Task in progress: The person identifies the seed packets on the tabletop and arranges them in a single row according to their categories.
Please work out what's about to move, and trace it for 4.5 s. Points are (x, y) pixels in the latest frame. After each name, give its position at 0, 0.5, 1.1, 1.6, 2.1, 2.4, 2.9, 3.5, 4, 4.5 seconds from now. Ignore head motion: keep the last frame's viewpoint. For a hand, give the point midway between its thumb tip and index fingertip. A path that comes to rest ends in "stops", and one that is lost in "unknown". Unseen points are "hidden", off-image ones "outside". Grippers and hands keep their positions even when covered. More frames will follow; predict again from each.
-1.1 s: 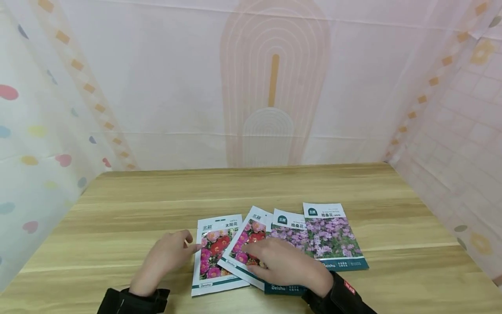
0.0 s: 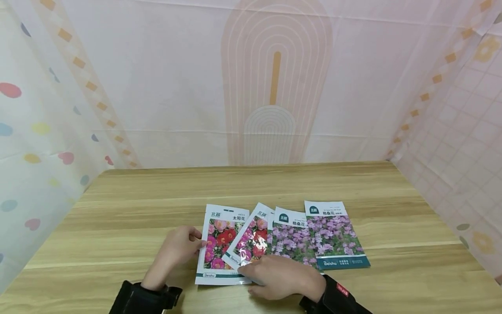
multicolored portulaca seed packet: (224, 244) (207, 234) (221, 222) (226, 221) (206, 222) (187, 230) (160, 243) (159, 247) stops
left hand: (194, 240) (177, 233) (183, 221) (185, 218) (167, 219) (150, 226) (122, 240) (120, 246) (124, 235) (165, 226)
right hand: (230, 280) (229, 276) (240, 230) (241, 230) (236, 234) (227, 253) (223, 270) (226, 276) (233, 262) (249, 243)

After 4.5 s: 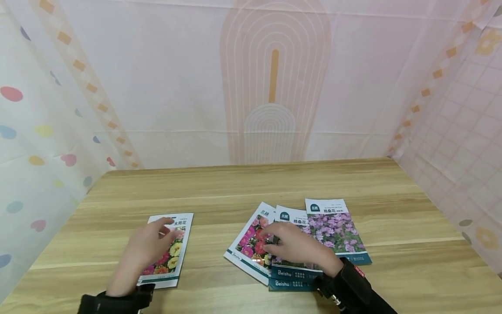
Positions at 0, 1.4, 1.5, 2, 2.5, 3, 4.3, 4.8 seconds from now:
multicolored portulaca seed packet: (258, 241) (259, 244) (259, 244) (257, 244) (251, 235) (237, 226) (248, 206) (246, 211)
left hand: (168, 227) (221, 254) (221, 254) (220, 254) (217, 235) (201, 223) (214, 227) (216, 226)
right hand: (250, 242) (262, 243) (261, 244) (259, 244) (260, 236) (260, 236) (261, 212) (261, 216)

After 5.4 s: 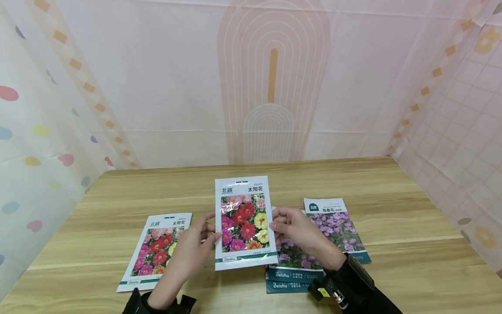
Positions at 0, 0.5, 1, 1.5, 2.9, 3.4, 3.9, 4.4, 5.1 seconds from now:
multicolored portulaca seed packet: (245, 222) (243, 222) (229, 226) (219, 239) (213, 247) stops
left hand: (207, 222) (205, 222) (194, 224) (186, 234) (198, 243) (195, 246) (195, 245) (217, 244) (257, 286)
right hand: (257, 224) (255, 222) (252, 224) (239, 256) (228, 288) (226, 290) (226, 289) (239, 260) (261, 243)

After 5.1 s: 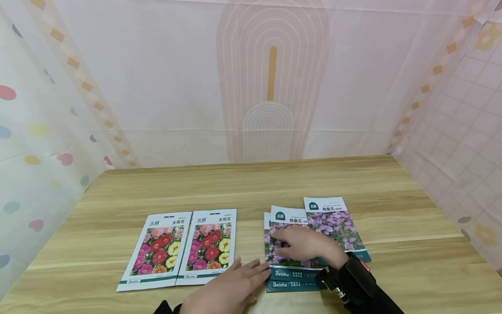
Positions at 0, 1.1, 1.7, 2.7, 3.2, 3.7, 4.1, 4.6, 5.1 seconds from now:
purple cosmos seed packet: (290, 251) (293, 253) (291, 252) (283, 248) (283, 248) (280, 244) (280, 241) (278, 238) (275, 230)
purple cosmos seed packet: (293, 242) (302, 244) (319, 237) (337, 231) stops
purple cosmos seed packet: (334, 229) (342, 228) (353, 222) (373, 219) stops
right hand: (261, 243) (275, 244) (291, 234) (309, 224) (298, 230) (291, 225) (288, 216) (284, 213) (283, 207)

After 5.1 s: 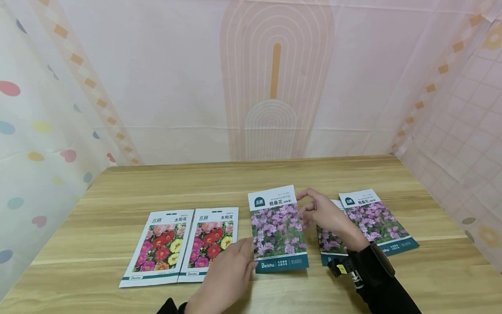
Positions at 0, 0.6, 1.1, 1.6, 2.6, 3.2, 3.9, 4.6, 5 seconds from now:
purple cosmos seed packet: (277, 229) (271, 228) (267, 227) (266, 234) (265, 239) stops
left hand: (245, 249) (236, 238) (232, 236) (234, 240) (238, 247) (248, 268) (248, 268) (250, 257) (251, 257)
right hand: (286, 206) (281, 204) (278, 212) (275, 218) (272, 228) (271, 230) (271, 230) (302, 207) (329, 207)

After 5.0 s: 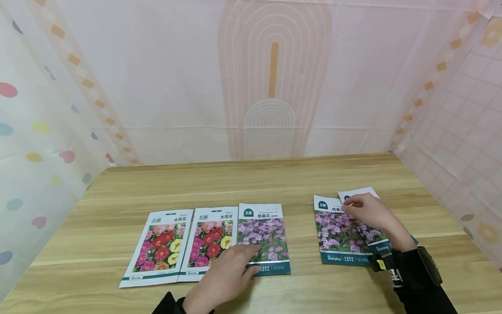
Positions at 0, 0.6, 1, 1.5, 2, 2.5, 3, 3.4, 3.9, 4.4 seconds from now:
purple cosmos seed packet: (374, 219) (374, 219) (374, 219) (374, 219) (374, 219) (374, 219) (380, 218) (387, 218) stops
left hand: (251, 256) (253, 257) (268, 264) (284, 252) (301, 257) (320, 277) (320, 282) unknown
right hand: (329, 205) (324, 218) (324, 218) (333, 206) (326, 215) (324, 217) (328, 216) (338, 218) (342, 223) (344, 216)

